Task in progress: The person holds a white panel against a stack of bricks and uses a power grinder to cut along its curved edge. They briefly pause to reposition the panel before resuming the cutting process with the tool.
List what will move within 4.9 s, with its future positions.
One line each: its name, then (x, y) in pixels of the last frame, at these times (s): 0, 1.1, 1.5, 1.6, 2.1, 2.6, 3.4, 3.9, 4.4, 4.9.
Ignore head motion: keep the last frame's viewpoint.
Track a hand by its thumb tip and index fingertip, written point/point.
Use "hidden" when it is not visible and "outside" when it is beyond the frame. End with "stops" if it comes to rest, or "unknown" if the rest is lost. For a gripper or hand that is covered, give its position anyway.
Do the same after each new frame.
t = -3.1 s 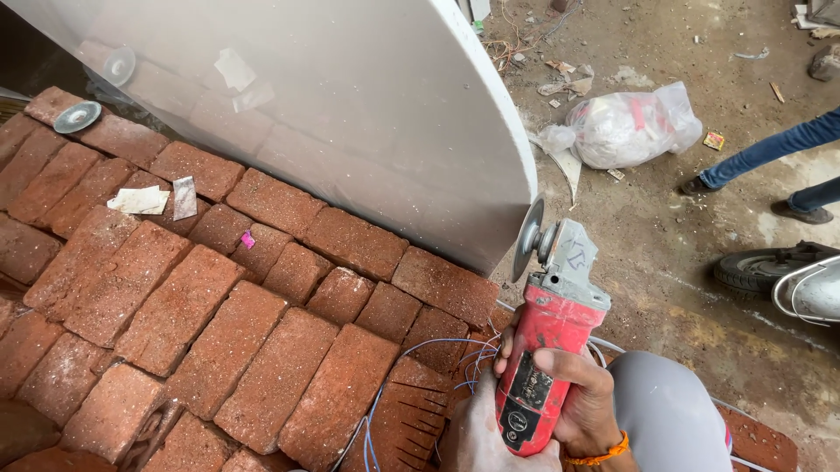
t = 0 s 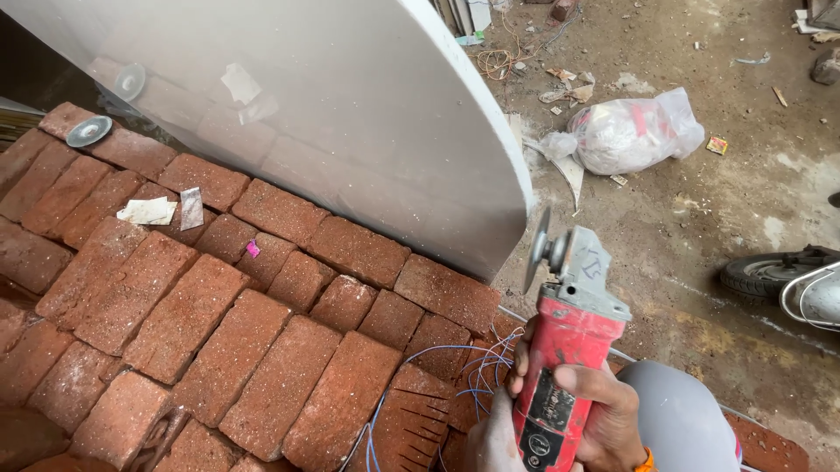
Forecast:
red angle grinder: (567, 354) (650, 333) (663, 348) (667, 350) (608, 356) (604, 368) (642, 358) (635, 395) (581, 380) (584, 384)
left hand: (546, 425)/(528, 382) (454, 261)/(476, 232) (445, 210)/(496, 176) (445, 212)/(524, 164) outside/(550, 388) outside/(509, 455) (310, 389)/(281, 381) (329, 390)/(305, 346) (340, 391)/(313, 349) (341, 390)/(315, 346)
right hand: (566, 375)/(532, 328) (667, 333)/(632, 314) (684, 333)/(646, 318) (686, 335)/(653, 312) (603, 377)/(574, 350) (615, 370)/(585, 344) (663, 349)/(632, 345) (683, 375)/(650, 368) (597, 364)/(576, 354) (600, 383)/(578, 355)

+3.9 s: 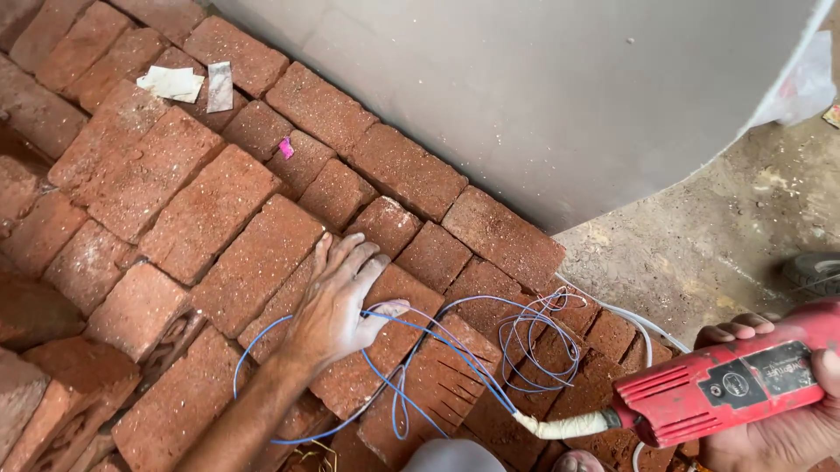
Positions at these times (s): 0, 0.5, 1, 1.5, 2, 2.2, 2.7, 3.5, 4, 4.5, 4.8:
red angle grinder: (748, 376) (690, 350) (694, 355) (698, 351) (719, 361) (786, 374) outside outside outside outside outside
left hand: (408, 309)/(385, 260) (424, 314)/(395, 265) (425, 312)/(399, 262) (429, 311)/(406, 258) (446, 270)/(427, 211) (398, 315)/(424, 199) outside/(828, 392) outside/(804, 367) outside/(807, 391) outside outside
right hand: (825, 368)/(775, 352) (722, 337)/(687, 321) (723, 358)/(689, 323) (725, 349)/(701, 312) (742, 350)/(704, 324) (809, 360)/(756, 333) outside outside/(819, 320) outside/(811, 323) outside outside

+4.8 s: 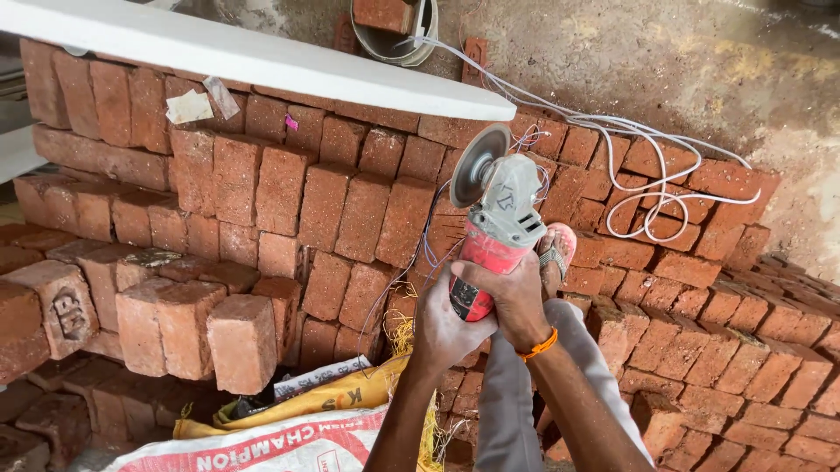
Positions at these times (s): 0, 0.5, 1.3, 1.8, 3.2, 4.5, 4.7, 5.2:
left hand: (503, 312)/(476, 269) (503, 305)/(475, 265) (498, 302)/(470, 261) (495, 299)/(468, 258) (495, 299)/(469, 264) (514, 314)/(483, 286) stops

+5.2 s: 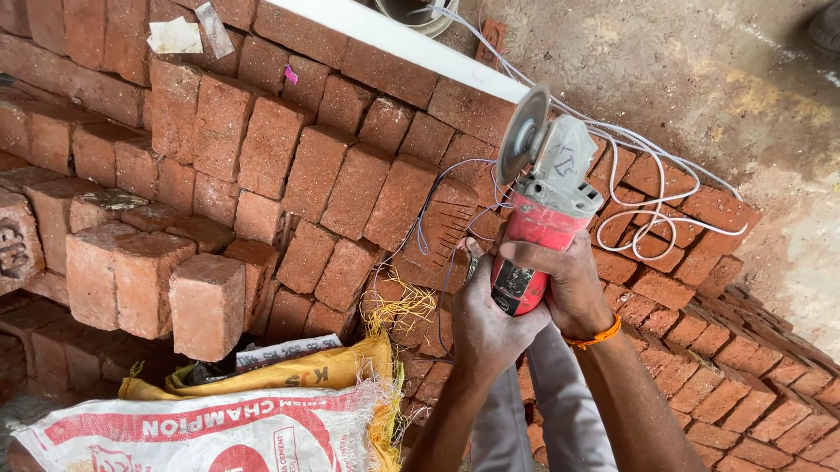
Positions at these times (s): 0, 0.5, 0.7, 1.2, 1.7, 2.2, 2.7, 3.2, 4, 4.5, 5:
right hand: (512, 254)/(519, 223) (511, 249)/(521, 216) (502, 257)/(515, 217) (494, 258)/(510, 214) (496, 252)/(512, 210) (494, 256)/(502, 225) (496, 255)/(503, 226) (494, 256)/(503, 224) (502, 252)/(515, 221) stops

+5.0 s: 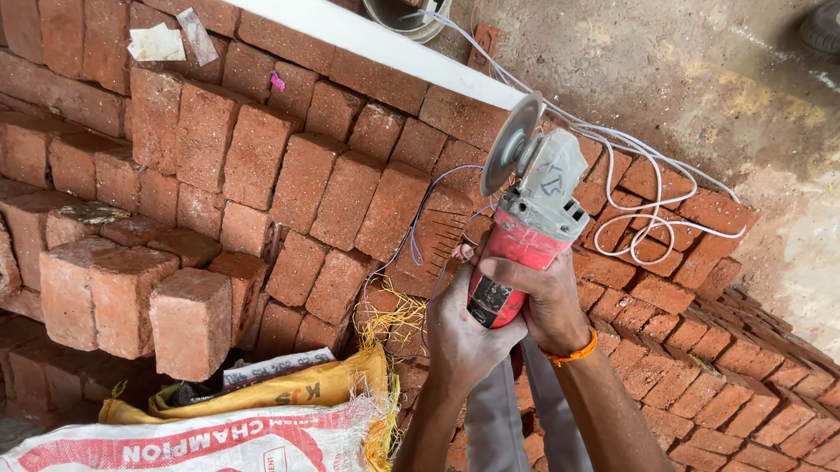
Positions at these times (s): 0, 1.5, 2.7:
red angle grinder: (525, 233) (503, 291) (396, 307)
left hand: (530, 311)/(500, 268) (513, 365)/(483, 328) (432, 351)/(410, 333)
right hand: (491, 268)/(495, 238) (518, 311)/(523, 267) (514, 166)/(569, 102)

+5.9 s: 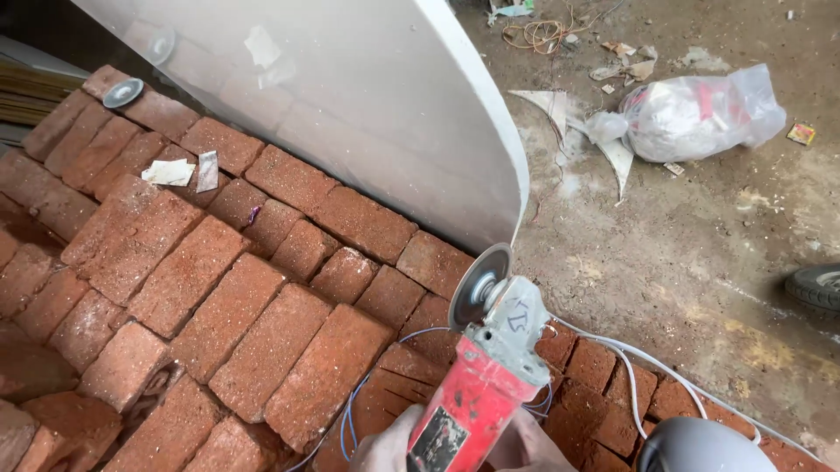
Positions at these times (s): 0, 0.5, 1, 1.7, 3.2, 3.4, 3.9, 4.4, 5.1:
red angle grinder: (483, 387) (536, 367) (535, 360) (538, 359) (529, 357) (529, 355) (536, 351) (538, 356) (542, 364)
left hand: outside/(437, 430) (523, 468)/(514, 394) (525, 463)/(513, 387) (535, 463)/(518, 380) (531, 459)/(514, 374) (528, 457)/(512, 371) (535, 460)/(518, 370) (547, 468)/(510, 368) (556, 464)/(521, 368)
right hand: (485, 438)/(461, 372) (503, 392)/(493, 363) (502, 390)/(491, 362) (507, 396)/(493, 360) (499, 396)/(485, 365) (499, 395)/(486, 361) (502, 397)/(488, 361) (511, 404)/(495, 365) (518, 410)/(499, 373)

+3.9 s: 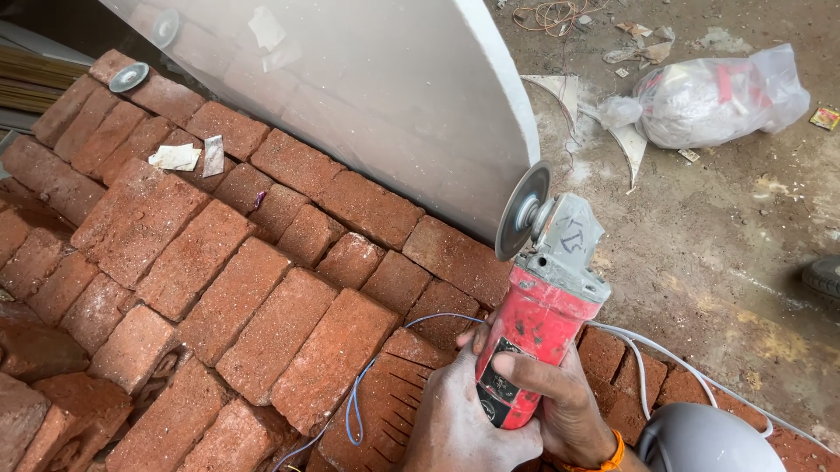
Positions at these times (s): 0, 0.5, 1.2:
left hand: (538, 421)/(522, 335) (551, 430)/(515, 334) (560, 426)/(526, 333)
right hand: (505, 359)/(492, 327) (514, 366)/(499, 330) (522, 372)/(504, 339)

